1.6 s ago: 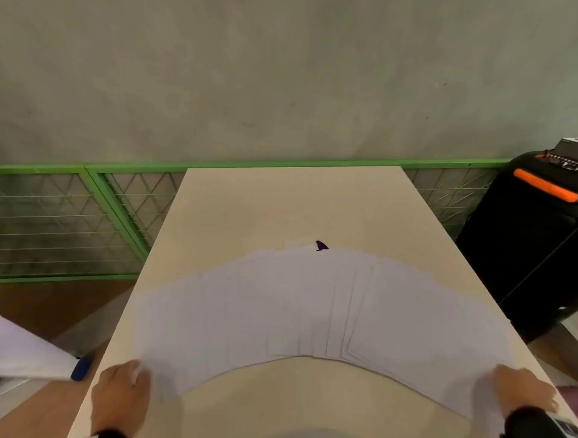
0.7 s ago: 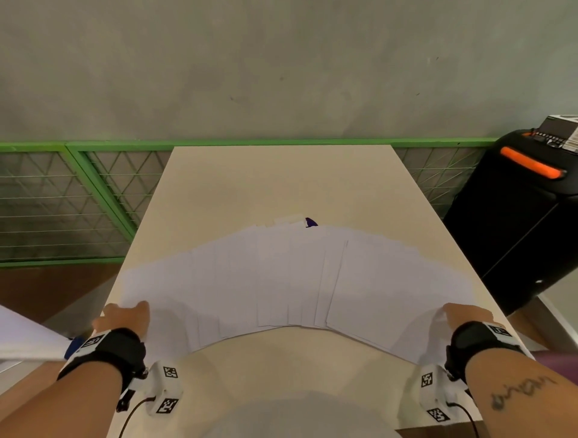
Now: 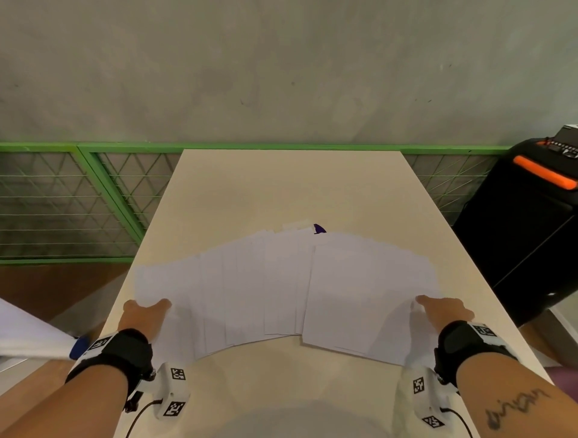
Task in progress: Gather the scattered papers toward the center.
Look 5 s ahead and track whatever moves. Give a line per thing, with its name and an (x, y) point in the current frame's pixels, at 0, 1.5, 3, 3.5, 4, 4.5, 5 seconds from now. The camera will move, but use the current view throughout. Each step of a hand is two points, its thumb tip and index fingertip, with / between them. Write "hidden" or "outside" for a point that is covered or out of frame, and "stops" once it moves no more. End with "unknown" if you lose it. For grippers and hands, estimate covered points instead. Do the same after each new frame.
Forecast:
stack of white paper sheets: (291, 289) (264, 296) (237, 303) (235, 295) (267, 277) (287, 303) (286, 304)
left hand: (168, 305)/(138, 306) (175, 300)/(155, 297) (182, 311)/(160, 310) (173, 303)/(163, 297) (202, 277)/(198, 265) (226, 298)/(205, 277) (237, 296)/(220, 297)
right hand: (414, 296)/(442, 311) (357, 284)/(361, 293) (305, 291)/(305, 287) (305, 288)/(312, 275) (328, 271)/(323, 271) (347, 291)/(342, 287) (333, 287)/(341, 281)

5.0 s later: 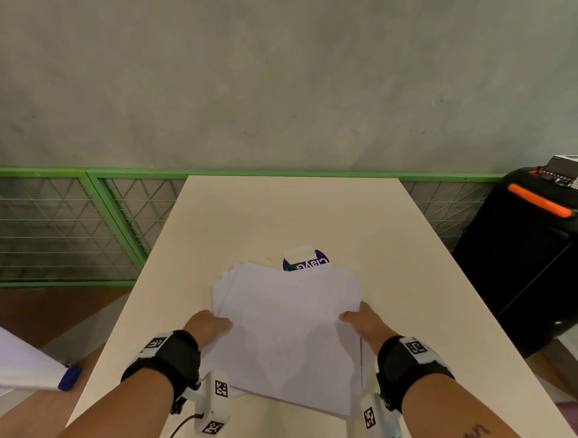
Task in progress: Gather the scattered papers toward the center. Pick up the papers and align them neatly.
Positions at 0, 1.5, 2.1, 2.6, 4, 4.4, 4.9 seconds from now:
stack of white paper sheets: (287, 332) (284, 288) (285, 281) (284, 274) (285, 272) (283, 269) (285, 275)
left hand: (237, 325)/(219, 325) (224, 288)/(221, 281) (230, 273)/(218, 256) (228, 259)/(213, 249) (210, 236)/(217, 243) (228, 256)/(224, 248) (221, 238)/(218, 241)
right hand: (335, 316)/(342, 309) (341, 294)/(340, 272) (344, 272)/(348, 255) (344, 257)/(347, 245) (362, 234)/(349, 243) (348, 254)/(342, 250) (345, 241)/(360, 225)

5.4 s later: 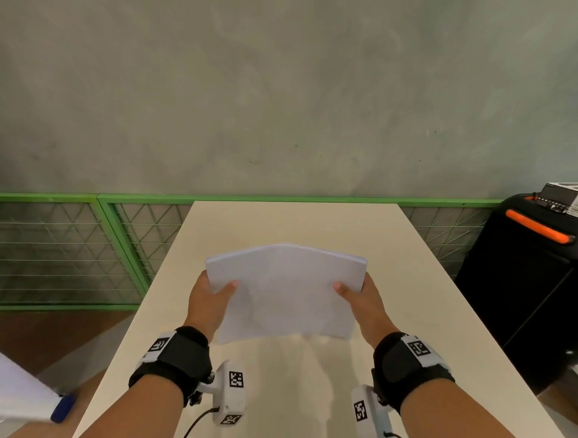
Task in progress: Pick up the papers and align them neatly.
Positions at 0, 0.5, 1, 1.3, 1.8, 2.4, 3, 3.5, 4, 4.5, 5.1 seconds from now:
stack of white paper sheets: (286, 292) (289, 297) (287, 299) (288, 294) (291, 293) (291, 296) (290, 297) (295, 290) (295, 292) (294, 288) (301, 273)
left hand: (236, 280)/(226, 270) (229, 257)/(225, 262) (210, 256)/(223, 270) (226, 257)/(233, 265) (241, 280)/(235, 268) (247, 288)/(239, 269) (249, 286)/(237, 269) (237, 263)/(235, 260) (221, 252)/(235, 256) (242, 270)/(240, 263) (241, 233)/(248, 236)
right hand: (330, 278)/(339, 269) (351, 262)/(349, 264) (361, 263)/(353, 265) (357, 260)/(349, 262) (349, 269)/(351, 263) (343, 275)/(350, 264) (342, 279)/(346, 268) (356, 268)/(352, 265) (357, 267)/(351, 266) (353, 285)/(351, 274) (364, 275)/(361, 269)

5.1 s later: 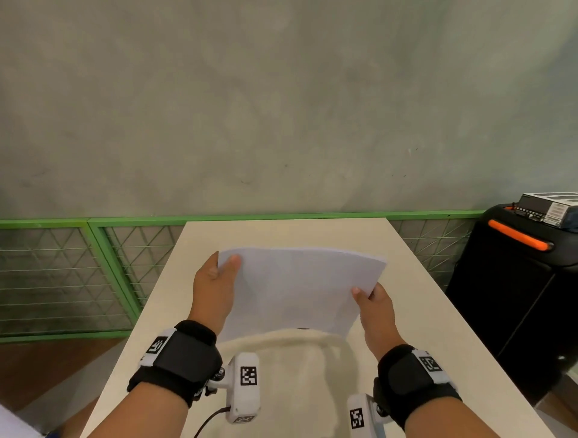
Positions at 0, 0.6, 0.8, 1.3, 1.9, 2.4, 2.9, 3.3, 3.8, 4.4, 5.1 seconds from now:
stack of white paper sheets: (294, 291) (301, 243) (307, 237) (291, 277) (286, 302) (287, 301) (287, 303) (289, 299) (286, 300) (287, 301) (288, 294)
left hand: (235, 253)/(242, 256) (218, 232)/(227, 227) (218, 253)/(217, 249) (249, 267)/(249, 251) (245, 277)/(240, 261) (230, 248)/(236, 264) (245, 260)/(245, 258) (251, 285)/(249, 274) (252, 281)/(246, 266) (248, 311)/(246, 296) (245, 340)/(247, 324)
right hand: (356, 290)/(353, 284) (345, 271)/(344, 256) (354, 259)/(359, 241) (337, 271)/(335, 254) (326, 280)/(328, 266) (342, 250)/(346, 264) (324, 274)/(323, 266) (325, 286)/(326, 277) (321, 283)/(325, 270) (325, 317)/(320, 301) (330, 337)/(321, 324)

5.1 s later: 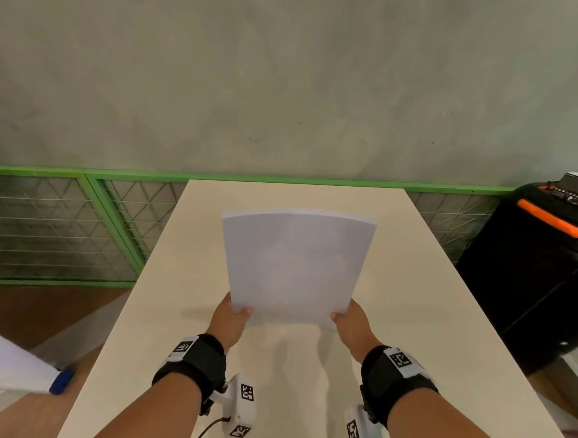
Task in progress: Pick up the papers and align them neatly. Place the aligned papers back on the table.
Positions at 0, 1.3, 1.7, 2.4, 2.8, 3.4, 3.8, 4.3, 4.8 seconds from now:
stack of white paper sheets: (294, 266) (297, 296) stops
left hand: (247, 311)/(250, 294) (257, 331)/(253, 307) (252, 333)/(258, 316) (266, 357)/(253, 308) (257, 348)/(258, 339) (253, 341)/(255, 345) (251, 339)/(255, 343) (257, 347)/(257, 336) (252, 351)/(255, 328)
right hand: (336, 315)/(328, 300) (350, 336)/(344, 321) (347, 336)/(343, 312) (338, 348)/(344, 307) (348, 346)/(339, 324) (350, 344)/(343, 333) (353, 340)/(344, 328) (348, 343)/(342, 332) (351, 346)/(343, 330)

